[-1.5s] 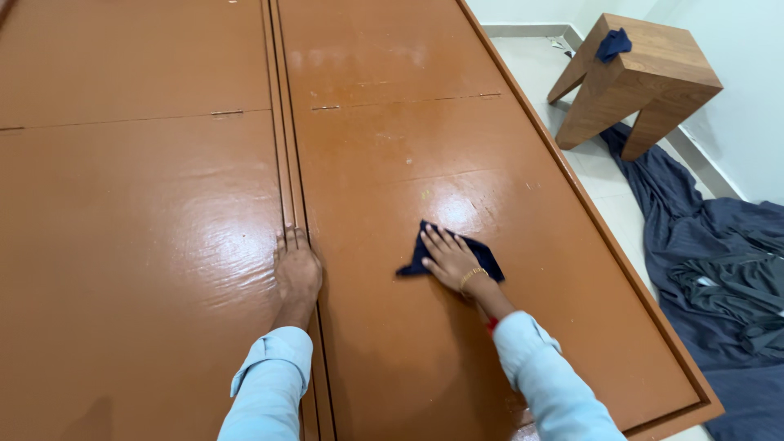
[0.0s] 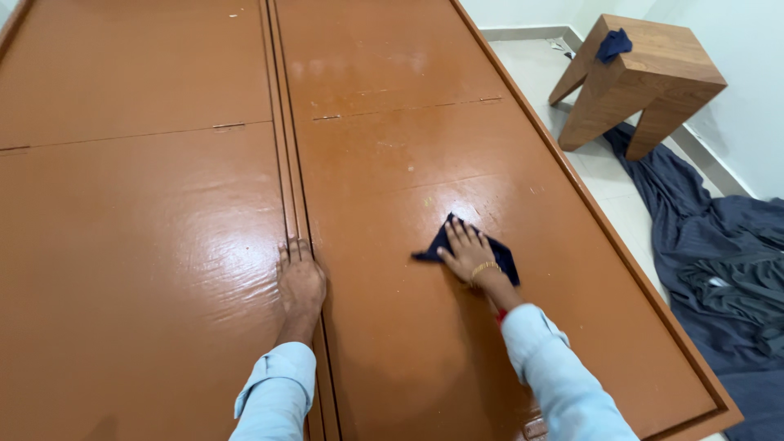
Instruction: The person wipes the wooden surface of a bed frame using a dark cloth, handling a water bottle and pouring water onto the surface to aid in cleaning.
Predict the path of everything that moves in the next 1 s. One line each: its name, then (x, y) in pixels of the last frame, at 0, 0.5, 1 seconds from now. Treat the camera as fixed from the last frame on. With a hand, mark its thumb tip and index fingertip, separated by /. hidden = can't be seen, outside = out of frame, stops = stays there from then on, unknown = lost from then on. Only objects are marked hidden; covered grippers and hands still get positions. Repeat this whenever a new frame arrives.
dark navy wiping cloth: (469, 251) (504, 297) (482, 238)
right hand: (441, 250)/(451, 223) (476, 301)/(484, 269) (455, 233)/(470, 209)

